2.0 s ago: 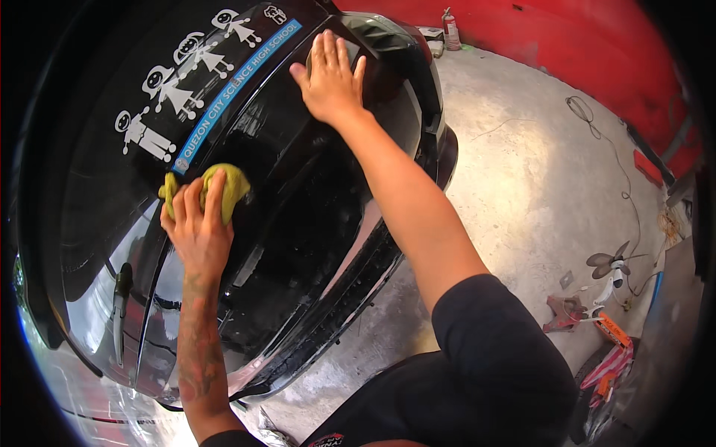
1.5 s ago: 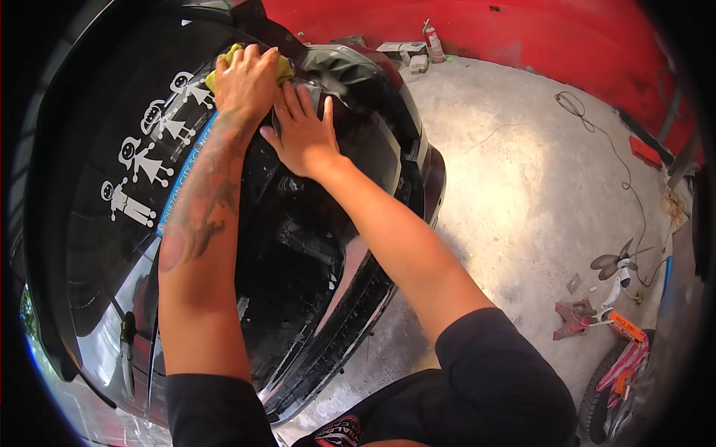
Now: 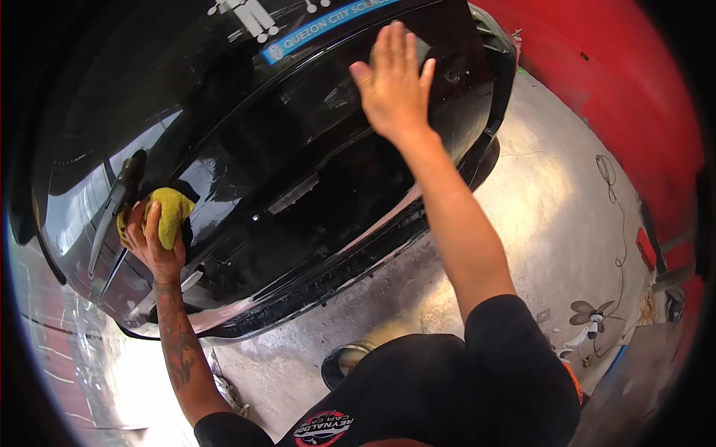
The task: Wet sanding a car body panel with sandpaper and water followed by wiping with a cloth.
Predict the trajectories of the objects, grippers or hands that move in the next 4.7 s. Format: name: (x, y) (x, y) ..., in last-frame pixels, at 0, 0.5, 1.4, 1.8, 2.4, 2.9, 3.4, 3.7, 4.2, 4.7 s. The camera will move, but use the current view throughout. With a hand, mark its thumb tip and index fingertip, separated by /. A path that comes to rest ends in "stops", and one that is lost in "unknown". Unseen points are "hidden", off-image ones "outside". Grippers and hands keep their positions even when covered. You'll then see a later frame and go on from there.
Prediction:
grey sandpaper pad: (403, 54) (364, 81) (293, 115) (253, 172) (319, 132) (384, 81) (461, 44) (432, 54) (467, 27) (404, 53)
right hand: (347, 69)/(381, 29) (300, 107)/(326, 54) (257, 155)/(261, 100) (248, 215)/(236, 167) (294, 173)/(288, 128) (346, 104)/(366, 58) (424, 38)/(454, 23) (398, 52)/(429, 26) (440, 20)/(466, 8) unknown

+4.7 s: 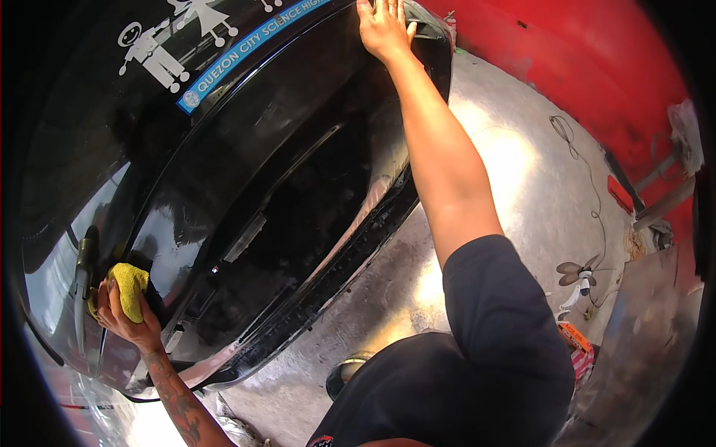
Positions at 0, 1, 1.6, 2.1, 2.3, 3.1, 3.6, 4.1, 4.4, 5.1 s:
yellow cloth: (125, 289) (130, 280) (128, 285) (128, 275) (128, 281) (126, 282) (126, 281) (127, 284) stops
grey sandpaper pad: (331, 63) (188, 221) (185, 208) (202, 274) (280, 168) (330, 103) (398, 43) (385, 34) (380, 26) (384, 22)
left hand: (132, 286)/(109, 277) (139, 277)/(116, 267) (132, 278)/(111, 270) (138, 271)/(115, 263) (135, 277)/(111, 269) (132, 278)/(110, 268) (131, 277)/(109, 268) (131, 278)/(111, 268) (131, 283)/(110, 272) (132, 285)/(110, 274)

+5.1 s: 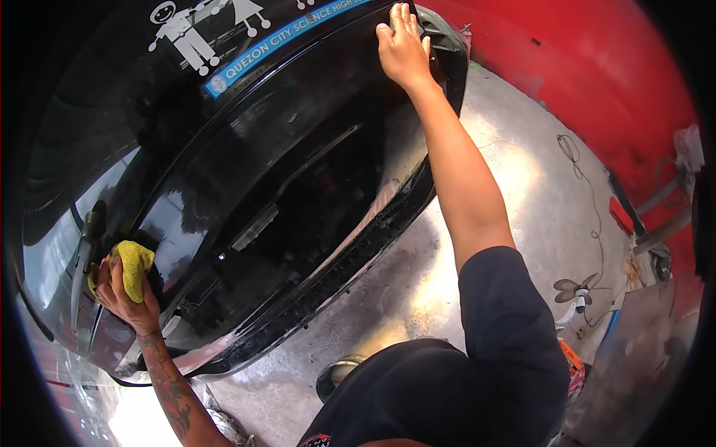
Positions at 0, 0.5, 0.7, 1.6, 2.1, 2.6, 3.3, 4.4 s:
grey sandpaper pad: (405, 28) (316, 83) (220, 173) (246, 150) (205, 245) (310, 134) (383, 63) (370, 37)
left hand: (133, 266)/(112, 252) (139, 263)/(116, 250) (142, 261)/(118, 247) (142, 261)/(119, 248) (142, 254)/(120, 241) (138, 260)/(117, 247) (133, 260)/(112, 247) (162, 252)/(136, 235)
right hand: (381, 21)/(401, 2) (283, 118)/(287, 65) (211, 219)/(187, 173) (237, 189)/(215, 143) (223, 283)/(184, 255) (298, 169)/(286, 124) (358, 58)/(379, 32) (339, 36)/(375, 14)

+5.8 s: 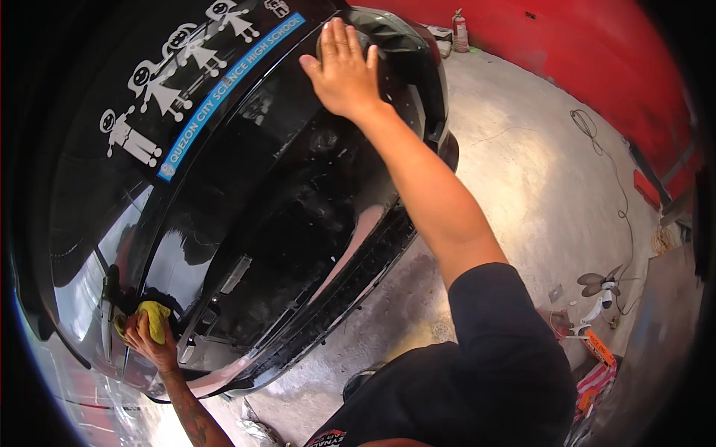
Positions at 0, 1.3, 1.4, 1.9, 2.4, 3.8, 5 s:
yellow cloth: (149, 320) (148, 327) (148, 330) (146, 330) (160, 272) (217, 183) (170, 250)
grey sandpaper pad: (338, 45) (193, 291) (189, 302) (217, 241) (317, 104) (414, 118) (398, 96)
left hand: (159, 313)/(139, 305) (157, 319)/(135, 320) (158, 319)/(136, 320) (155, 321)/(135, 322) (169, 268)/(158, 257) (231, 186)/(225, 162) (184, 246)/(166, 229)
right hand: (305, 50)/(335, 17) (201, 318)/(175, 288) (201, 328)/(175, 305) (224, 265)/(197, 232) (290, 124)/(304, 78) (384, 112)/(414, 100) (382, 93)/(405, 75)

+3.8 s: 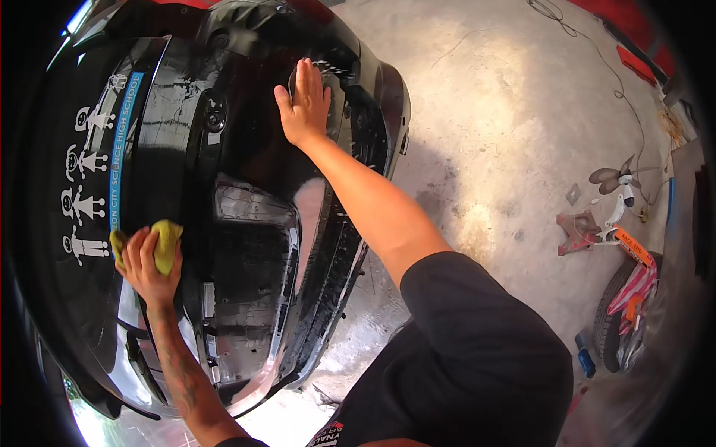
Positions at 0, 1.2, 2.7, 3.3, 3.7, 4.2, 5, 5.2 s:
yellow cloth: (157, 245) (156, 309) stops
grey sandpaper pad: (304, 83) (273, 73) (227, 75) (230, 89) (243, 91) (254, 111) (248, 150) (249, 122)
left hand: (170, 239)/(152, 228) (166, 300)/(145, 296) stops
right hand: (269, 96)/(298, 65) (253, 81)/(272, 49) (206, 115)/(210, 64) (207, 122)/(201, 78) (229, 132)/(219, 86) (242, 145)/(227, 101) (230, 189)/(226, 137) (226, 168)/(228, 112)

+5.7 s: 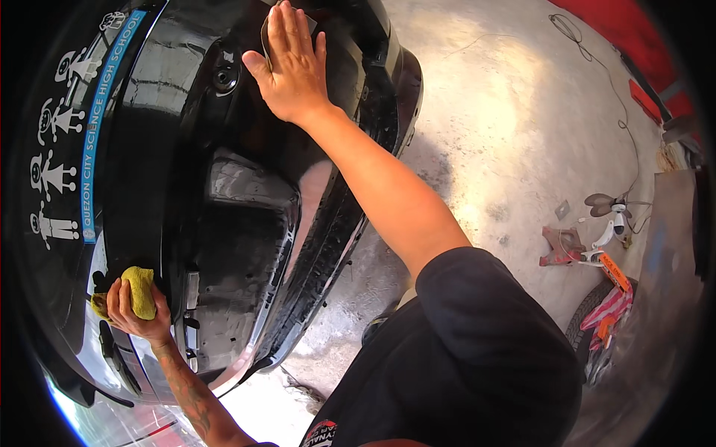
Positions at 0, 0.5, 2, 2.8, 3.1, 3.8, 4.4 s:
grey sandpaper pad: (286, 37) hidden (353, 106) (315, 30) (346, 50) (356, 92) (356, 85)

